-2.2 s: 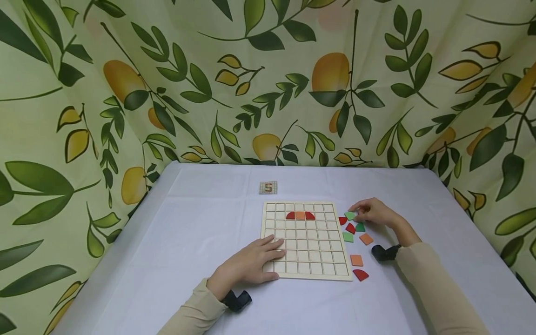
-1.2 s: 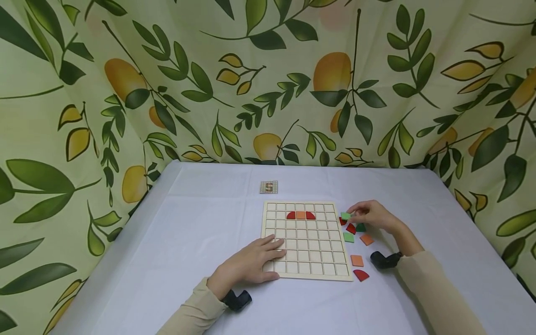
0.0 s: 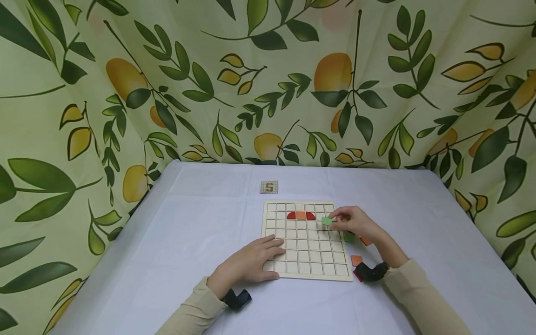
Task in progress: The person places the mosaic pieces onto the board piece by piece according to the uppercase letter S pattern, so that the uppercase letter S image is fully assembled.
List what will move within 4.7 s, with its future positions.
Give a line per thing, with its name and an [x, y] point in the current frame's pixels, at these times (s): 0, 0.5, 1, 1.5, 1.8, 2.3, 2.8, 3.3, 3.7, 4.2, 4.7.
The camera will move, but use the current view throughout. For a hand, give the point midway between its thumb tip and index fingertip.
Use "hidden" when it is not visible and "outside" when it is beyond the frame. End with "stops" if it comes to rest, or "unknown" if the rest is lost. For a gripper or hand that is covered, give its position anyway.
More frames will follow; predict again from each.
light green square tile: [327, 221] [321, 223] [312, 221] [304, 223] [300, 222] [296, 223] [293, 224] stops
right hand: [332, 225] [325, 227] [317, 226] [309, 225] [306, 224] [301, 225] [297, 225] [296, 226] [296, 226] [297, 224] [303, 224]

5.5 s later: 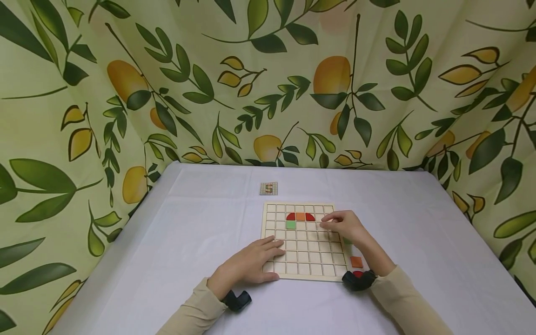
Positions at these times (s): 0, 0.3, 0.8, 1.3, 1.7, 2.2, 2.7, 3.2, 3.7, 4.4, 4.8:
right hand: [324, 226] [333, 225] [347, 221] [361, 226] [366, 230] [367, 232] [365, 230] [366, 227] [367, 228] [362, 229] [358, 229]

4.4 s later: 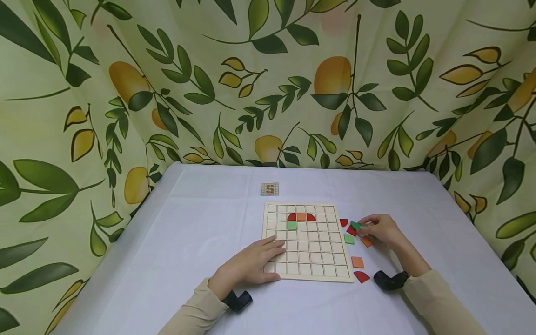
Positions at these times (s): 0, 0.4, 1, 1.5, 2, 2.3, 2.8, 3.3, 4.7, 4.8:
dark green quarter-circle tile: [355, 225] [352, 225] [344, 225] [335, 225] [327, 229] [321, 232] [314, 237] [306, 239] [294, 235] [293, 235]
right hand: [363, 230] [359, 229] [350, 229] [341, 230] [333, 234] [327, 237] [319, 242] [310, 243] [298, 239] [298, 239]

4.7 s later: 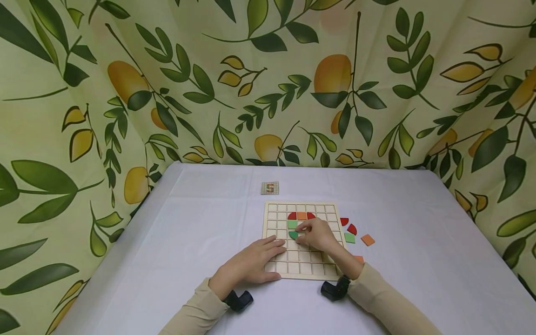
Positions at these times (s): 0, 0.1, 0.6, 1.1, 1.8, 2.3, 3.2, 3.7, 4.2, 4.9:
right hand: [299, 239] [299, 238] [298, 238] [298, 237] [304, 235] [320, 232] [341, 241] [348, 253] [356, 260] [363, 264]

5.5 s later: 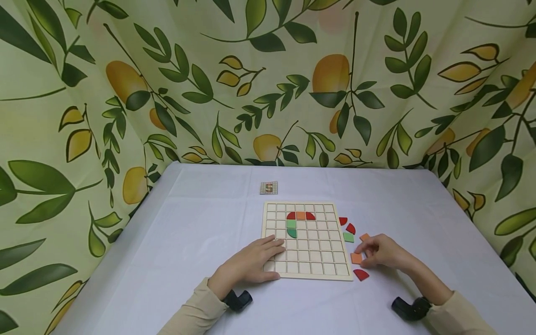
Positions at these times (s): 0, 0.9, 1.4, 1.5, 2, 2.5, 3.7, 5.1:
orange square tile: [356, 258] [349, 249] [342, 247] [340, 247] [332, 242] [323, 240] [307, 236] [302, 234]
right hand: [363, 264] [355, 254] [347, 251] [345, 251] [337, 247] [327, 245] [311, 240] [306, 237]

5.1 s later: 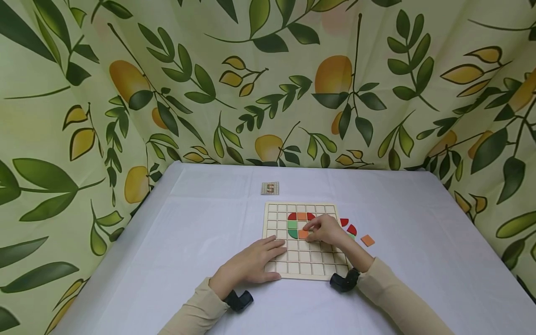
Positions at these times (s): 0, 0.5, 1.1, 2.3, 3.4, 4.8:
right hand: [307, 237] [311, 236] [322, 234] [346, 244] [358, 270] [363, 279]

